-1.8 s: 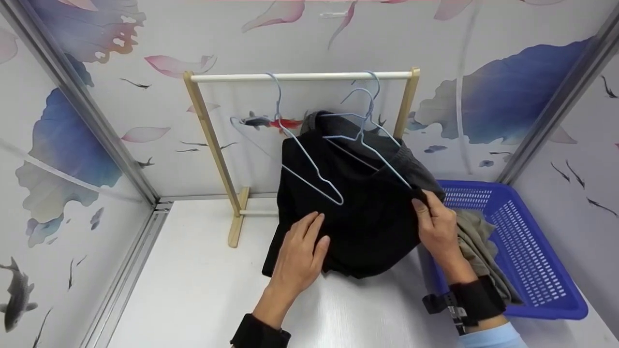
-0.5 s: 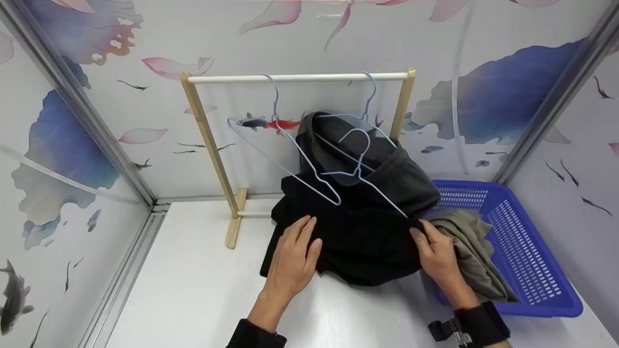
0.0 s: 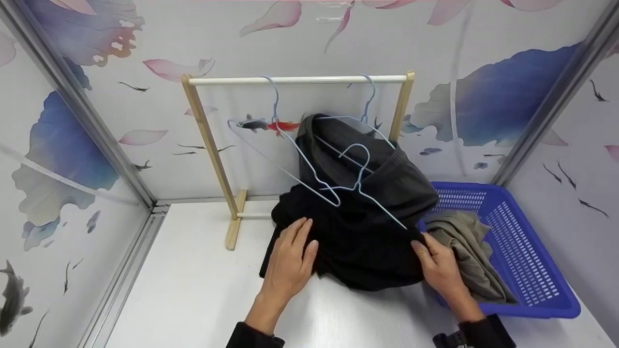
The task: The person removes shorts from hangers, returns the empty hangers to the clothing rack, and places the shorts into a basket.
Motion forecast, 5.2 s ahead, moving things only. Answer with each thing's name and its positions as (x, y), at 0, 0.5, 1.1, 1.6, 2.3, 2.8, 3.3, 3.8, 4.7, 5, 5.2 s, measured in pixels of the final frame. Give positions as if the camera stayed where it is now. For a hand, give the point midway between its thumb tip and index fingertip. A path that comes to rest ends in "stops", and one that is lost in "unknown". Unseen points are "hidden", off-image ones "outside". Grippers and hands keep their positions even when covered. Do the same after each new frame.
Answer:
black shorts: (348, 244) (349, 248) (348, 255) (349, 259) (350, 261) (351, 260) (350, 258) (350, 258) (342, 258) stops
light blue wire hanger: (356, 197) (354, 209) (354, 221) (354, 223) (355, 225) (355, 227) (356, 226) (354, 226) (352, 235) (353, 238) (355, 241)
left hand: (319, 230) (317, 229) (318, 226) (316, 220) (316, 218) (319, 222) (318, 223) (314, 222) (311, 233) (313, 235) (316, 236)
right hand: (416, 239) (415, 248) (414, 257) (416, 262) (418, 265) (421, 264) (421, 260) (416, 252) (374, 237) (370, 238) (366, 242)

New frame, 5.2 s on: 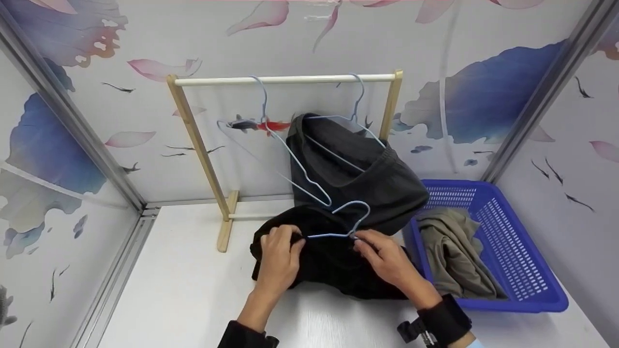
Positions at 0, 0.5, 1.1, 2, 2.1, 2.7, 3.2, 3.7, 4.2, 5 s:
light blue wire hanger: (347, 241) (349, 243) (351, 245) (357, 246) (357, 246) (360, 245) stops
left hand: (308, 236) (312, 238) (310, 240) (298, 236) (296, 236) (290, 235) (286, 235) (284, 235) (279, 237) (275, 238)
right hand: (358, 241) (356, 242) (358, 243) (366, 245) (366, 245) (369, 244) stops

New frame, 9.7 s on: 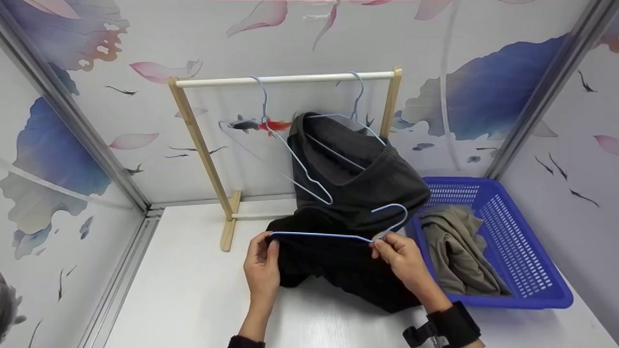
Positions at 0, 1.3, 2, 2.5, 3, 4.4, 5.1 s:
light blue wire hanger: (367, 245) (369, 242) (366, 245) (366, 246) (364, 246) (354, 247) (346, 240)
left hand: (280, 237) (282, 236) (283, 241) (287, 244) (290, 247) (278, 245) (271, 243)
right hand: (377, 245) (380, 242) (378, 245) (379, 246) (377, 244) (366, 247) (386, 258)

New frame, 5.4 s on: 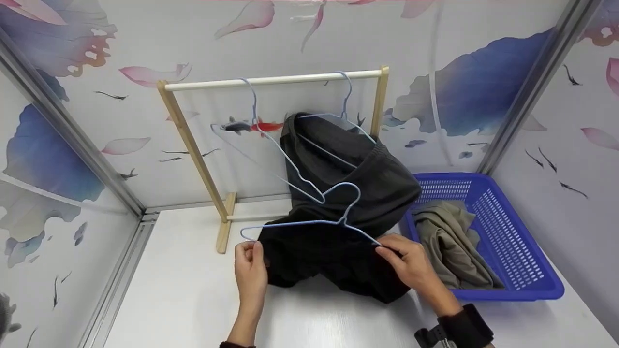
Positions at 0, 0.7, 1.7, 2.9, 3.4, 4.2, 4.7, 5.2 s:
black shorts: (330, 255) (330, 260) (333, 265) (328, 271) (324, 277) stops
light blue wire hanger: (338, 234) (325, 236) (317, 237) (295, 229) (290, 229) (289, 233) (285, 235) (280, 233)
left hand: (264, 244) (325, 236) (336, 230) (313, 220) (307, 220) (307, 229) (302, 234) (293, 228)
right hand: (380, 247) (370, 250) (363, 254) (374, 258) (379, 261) (383, 264) stops

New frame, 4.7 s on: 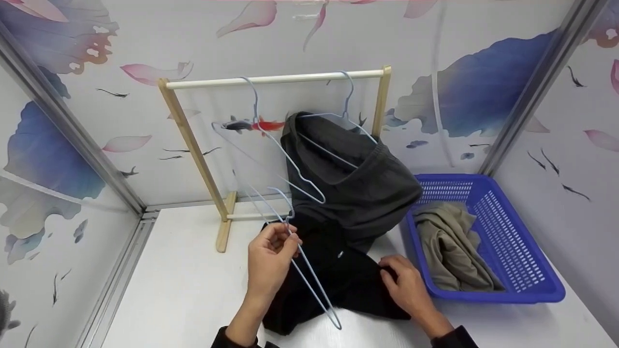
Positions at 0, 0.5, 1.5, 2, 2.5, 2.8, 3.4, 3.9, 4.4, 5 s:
light blue wire hanger: (285, 235) (280, 232) (254, 216) (241, 201) (233, 188) (228, 180) (220, 168) (213, 152) (212, 143) (212, 140)
left hand: (302, 234) (293, 228) (260, 207) (250, 194) (241, 180) (235, 173) (226, 156) (217, 137) (213, 125) (213, 123)
right hand: (384, 266) (384, 265) (382, 261) (382, 256) (377, 245) (372, 238) (362, 221) (361, 219) (358, 214) (354, 213)

